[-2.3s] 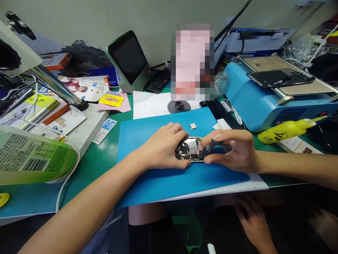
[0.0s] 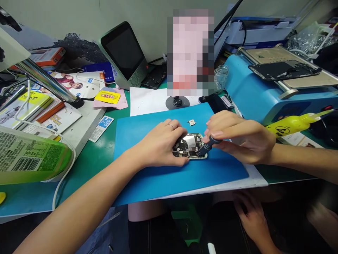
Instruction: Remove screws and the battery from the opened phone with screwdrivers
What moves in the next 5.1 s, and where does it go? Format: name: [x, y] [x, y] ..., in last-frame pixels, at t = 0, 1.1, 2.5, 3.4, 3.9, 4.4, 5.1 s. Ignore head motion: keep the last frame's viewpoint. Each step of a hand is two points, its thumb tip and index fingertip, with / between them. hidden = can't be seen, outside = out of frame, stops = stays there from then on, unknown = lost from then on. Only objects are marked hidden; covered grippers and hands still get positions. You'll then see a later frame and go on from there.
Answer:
left hand: [186, 159]/[186, 139] [186, 159]/[185, 139] [212, 156]/[204, 150] [209, 154]/[200, 156] [188, 139]/[194, 137] [177, 126]/[181, 129] [184, 156]/[183, 131]
right hand: [214, 147]/[216, 136] [218, 155]/[215, 147] [238, 199]/[227, 190] [212, 163]/[227, 132] [209, 152]/[225, 129] [209, 152]/[211, 132] [212, 155]/[212, 134]

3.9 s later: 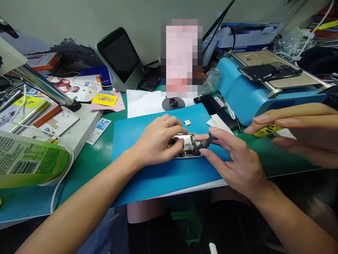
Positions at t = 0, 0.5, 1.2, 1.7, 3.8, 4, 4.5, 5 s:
dark gray precision screwdriver: [205, 143] [205, 142] [206, 144] [208, 145] hidden [247, 134] [243, 132] [247, 131]
left hand: [183, 138]/[189, 136] [173, 126]/[177, 128] [180, 154]/[179, 131] [172, 156]/[170, 138] [171, 156]/[170, 140] [172, 157]/[172, 140] [169, 159]/[168, 140] [164, 158]/[163, 142]
right hand: [203, 149]/[215, 126] [203, 150]/[204, 130] [206, 152]/[204, 132] [206, 153]/[209, 131] unknown

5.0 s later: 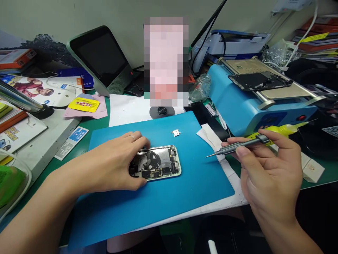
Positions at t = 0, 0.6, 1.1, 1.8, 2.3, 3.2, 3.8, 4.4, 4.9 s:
dark gray precision screwdriver: [239, 146] [235, 146] [227, 147] [225, 147] [206, 138] [203, 139] [202, 140] [200, 138] [199, 136]
left hand: [145, 177]/[148, 155] [145, 178]/[148, 156] [158, 182]/[161, 149] [162, 181]/[160, 149] [176, 165]/[170, 154] [170, 155]/[169, 158] [171, 154]/[169, 157] [172, 155]/[170, 154] [158, 139]/[159, 144]
right hand: [237, 147]/[259, 131] [237, 144]/[250, 126] [226, 148]/[241, 133] [224, 147]/[240, 133] [205, 135]/[222, 123] [199, 136]/[214, 125] [200, 135]/[214, 126] unknown

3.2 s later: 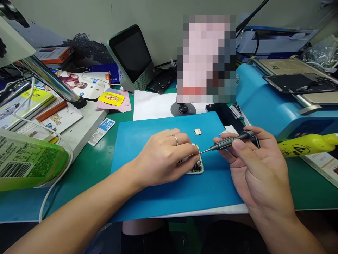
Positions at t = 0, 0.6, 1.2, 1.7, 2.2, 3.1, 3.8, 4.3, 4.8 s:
dark gray precision screwdriver: [229, 142] [227, 142] [227, 140] [227, 138] [206, 134] stops
light gray precision screwdriver: hidden hidden hidden [274, 133] [286, 141] [247, 166] [241, 165] [238, 161] [236, 160]
left hand: [199, 153]/[196, 157] [200, 152]/[196, 156] [201, 153]/[197, 152] [184, 137]/[184, 142] [187, 138]/[186, 142] [203, 150]/[202, 152] [208, 153]/[206, 154] [201, 151]/[200, 154] [197, 146]/[199, 152]

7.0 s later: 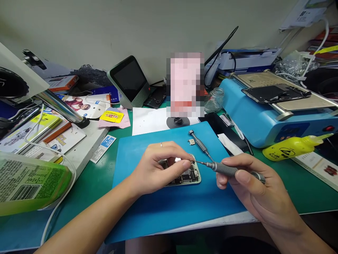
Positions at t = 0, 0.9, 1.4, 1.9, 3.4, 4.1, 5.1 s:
light gray precision screwdriver: [230, 171] [229, 171] [230, 171] [230, 171] [226, 170] [213, 175] [206, 142]
left hand: [193, 163]/[195, 165] [190, 161]/[189, 166] [189, 160]/[187, 166] [190, 162]/[188, 167] [189, 168]/[192, 171] [199, 177]/[196, 166] [185, 152]/[190, 150]
right hand: [234, 169]/[222, 165] [233, 168]/[220, 165] [233, 168]/[221, 165] [231, 168]/[219, 164] [223, 159]/[214, 166] [208, 166]/[203, 171] [198, 148]/[217, 121]

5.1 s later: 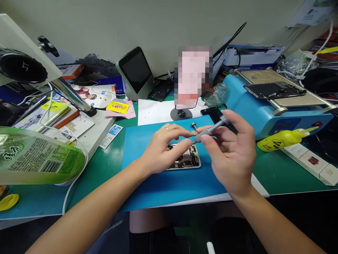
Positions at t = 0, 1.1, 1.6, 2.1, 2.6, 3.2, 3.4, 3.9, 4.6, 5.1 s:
light gray precision screwdriver: [210, 131] [207, 141] [203, 142] [204, 144] [204, 150] [200, 149] [201, 151] stops
left hand: [191, 139]/[194, 138] [186, 168]/[184, 149] stops
right hand: [203, 135]/[221, 112] [202, 149]/[209, 126] [199, 149]/[206, 124] [199, 151]/[205, 127] [202, 155]/[200, 135] [200, 159]/[196, 138] [201, 159]/[198, 141] stops

